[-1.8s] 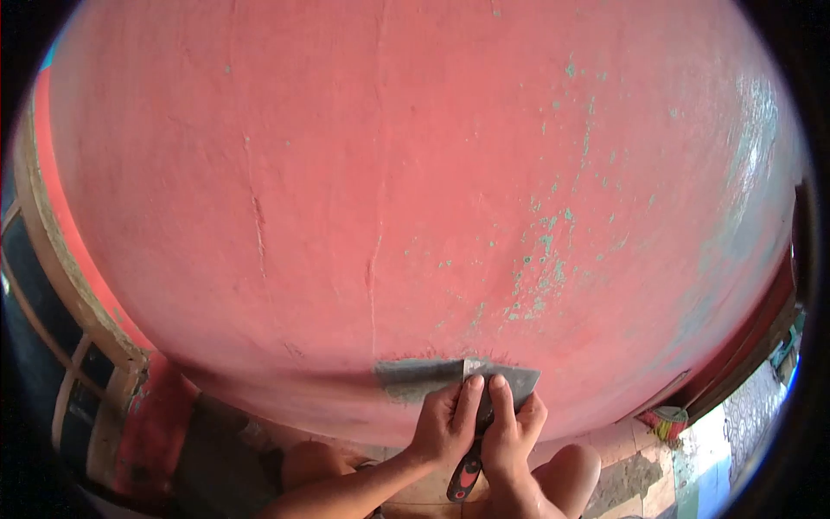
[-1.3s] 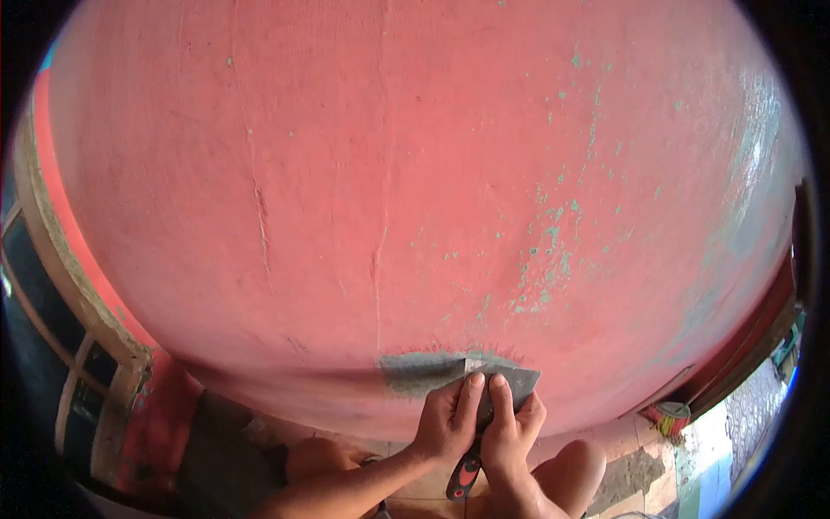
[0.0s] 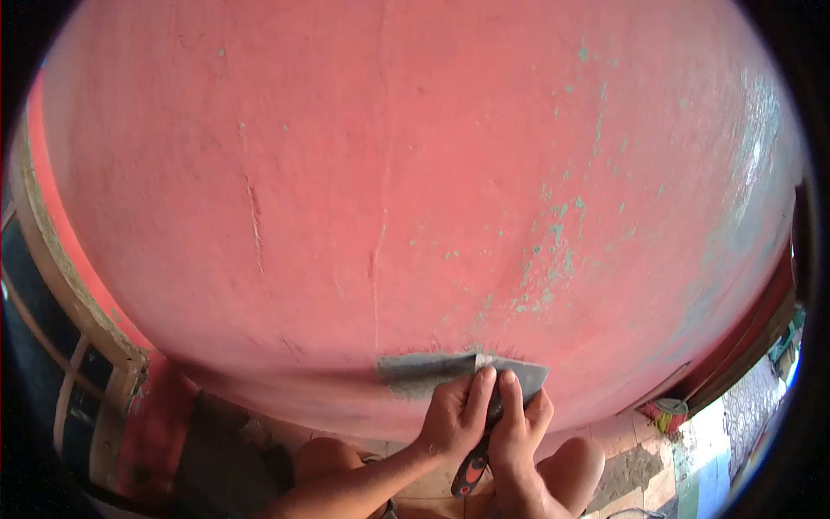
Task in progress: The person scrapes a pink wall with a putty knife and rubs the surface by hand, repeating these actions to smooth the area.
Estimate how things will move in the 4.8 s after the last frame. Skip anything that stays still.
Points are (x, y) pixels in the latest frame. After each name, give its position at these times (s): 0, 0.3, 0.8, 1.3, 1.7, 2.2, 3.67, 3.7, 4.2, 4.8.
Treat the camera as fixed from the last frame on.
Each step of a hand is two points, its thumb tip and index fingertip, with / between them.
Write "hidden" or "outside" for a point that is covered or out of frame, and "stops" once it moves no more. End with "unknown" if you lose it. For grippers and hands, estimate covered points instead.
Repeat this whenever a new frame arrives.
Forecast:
putty knife with black and red handle: (494, 409) (492, 410) (480, 401) (477, 405) (480, 409) (502, 412) (501, 401) (501, 402) (501, 400) (566, 406)
left hand: (488, 371)/(493, 389) (485, 374)/(489, 394) (468, 365)/(475, 391) (460, 366)/(465, 395) (475, 372)/(478, 393) (499, 375)/(502, 392) (498, 365)/(500, 386) (497, 364)/(500, 386) (498, 361)/(502, 381) (520, 388)/(504, 342)
right hand: (512, 374)/(502, 376) (505, 370)/(496, 377) (493, 367)/(486, 373) (490, 369)/(483, 372) (496, 377)/(488, 379) (518, 376)/(507, 382) (517, 371)/(508, 378) (517, 371)/(508, 379) (518, 365)/(510, 370) (591, 377)/(581, 378)

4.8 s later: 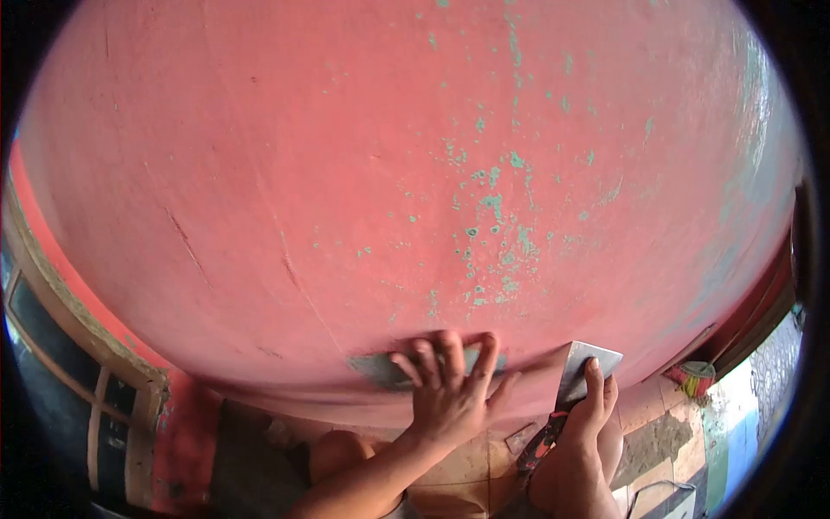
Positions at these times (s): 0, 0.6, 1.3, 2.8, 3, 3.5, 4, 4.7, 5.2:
putty knife with black and red handle: (568, 396) (577, 398) (577, 398) (525, 414) stops
left hand: (511, 380)/(484, 332) (482, 372)/(460, 325) (408, 362)/(336, 330) (516, 391)/(523, 394) (517, 384)/(524, 394) stops
right hand: (595, 362)/(585, 362) (604, 361)/(592, 361) (605, 359)/(591, 365) (536, 378)/(525, 387) stops

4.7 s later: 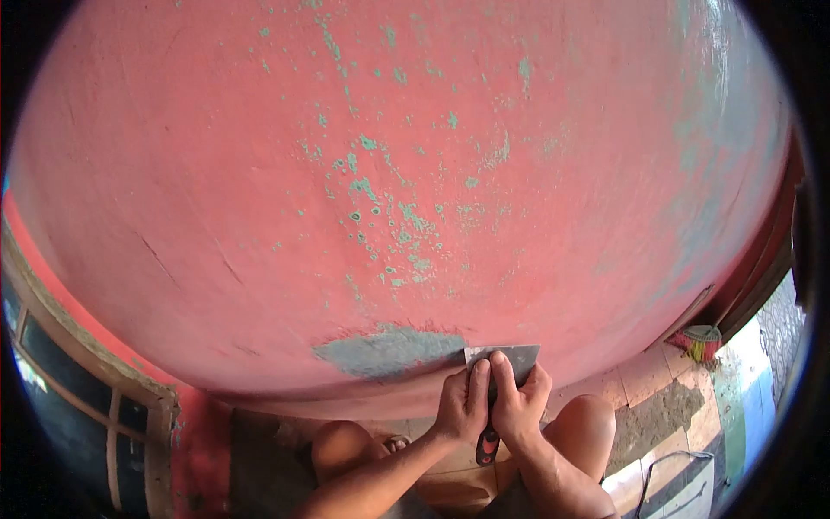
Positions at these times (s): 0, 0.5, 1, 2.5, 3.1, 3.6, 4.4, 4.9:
putty knife with black and red handle: (493, 391) (491, 391) (493, 391) (491, 387) (491, 386) (493, 381) (494, 411) (440, 453)
left hand: (484, 364)/(496, 373) (481, 364)/(495, 375) (483, 363)/(495, 379) (483, 361)/(495, 368) (484, 359)/(497, 371) (482, 354)/(496, 363) (481, 389)/(487, 395) (413, 432)/(433, 432)
right hand: (500, 355)/(496, 364) (500, 355)/(495, 365) (502, 356)/(497, 365) (500, 353)/(497, 359) (502, 350)/(497, 356) (503, 344)/(498, 356) (502, 379)/(497, 384) (467, 430)/(470, 439)

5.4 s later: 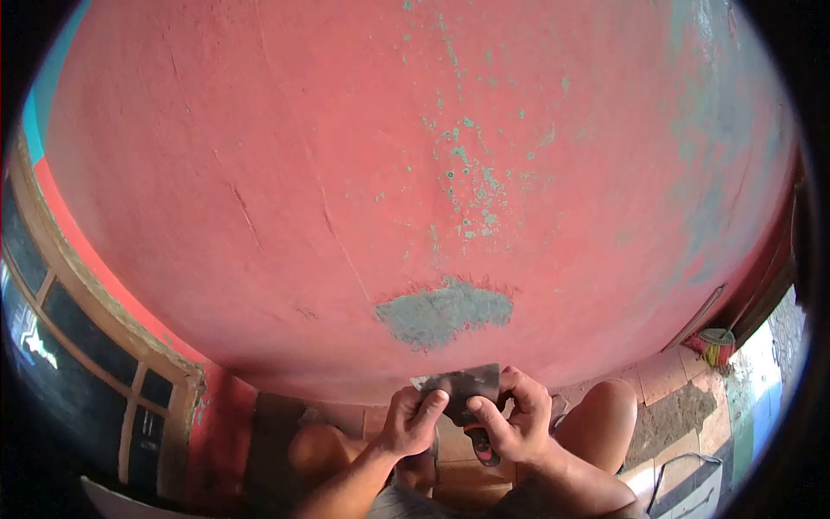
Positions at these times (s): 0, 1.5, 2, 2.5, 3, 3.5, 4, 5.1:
putty knife with black and red handle: (469, 404) (532, 432) (554, 434) (560, 436) (563, 435) (562, 438) (565, 422) (536, 348)
left hand: (442, 390)/(455, 399) (502, 454)/(525, 448) (541, 459)/(556, 458) (543, 451)/(550, 458) (558, 448)/(554, 438) (560, 437)/(541, 464) (559, 440)/(571, 428) (517, 321)/(528, 331)
right hand: (475, 398)/(486, 398) (516, 453)/(524, 424) (538, 446)/(547, 428) (542, 447)/(552, 429) (550, 442)/(555, 435) (546, 449)/(555, 431) (538, 447)/(550, 415) (559, 298)/(545, 311)

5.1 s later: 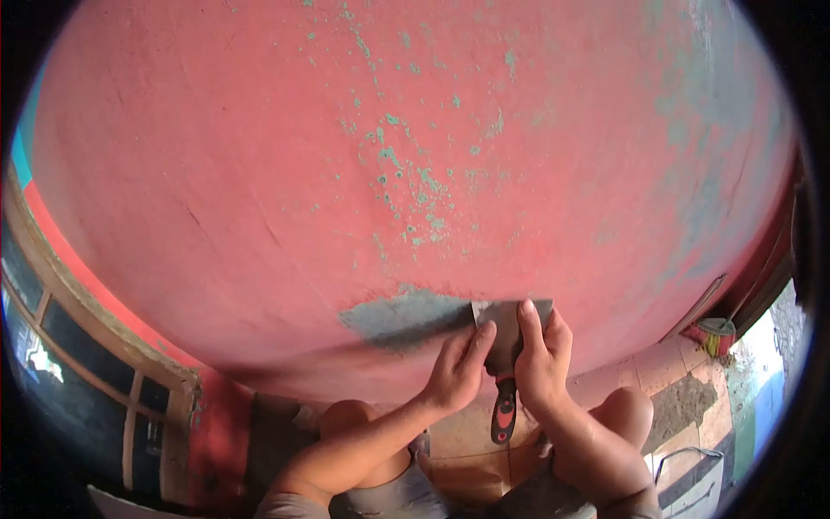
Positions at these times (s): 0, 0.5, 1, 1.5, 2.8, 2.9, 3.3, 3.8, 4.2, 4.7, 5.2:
putty knife with black and red handle: (507, 357) (502, 374) (491, 379) (493, 372) (488, 371) (488, 372) (485, 373) (486, 369) (484, 370) (504, 365) (514, 360)
left hand: (486, 328)/(501, 336) (486, 347)/(507, 350) (475, 349)/(497, 355) (477, 344)/(500, 350) (475, 345)/(489, 357) (476, 346)/(489, 359) (470, 348)/(485, 355) (473, 344)/(484, 353) (472, 344)/(481, 355) (495, 339)/(506, 346) (500, 337)/(511, 345)
right hand: (531, 303)/(517, 316) (508, 333)/(506, 337) (497, 339)/(494, 347) (500, 332)/(497, 340) (495, 336)/(496, 345) (493, 338)/(493, 345) (491, 343)/(488, 349) (490, 340)/(492, 346) (490, 340)/(491, 345) (513, 334)/(509, 339) (518, 324)/(515, 332)

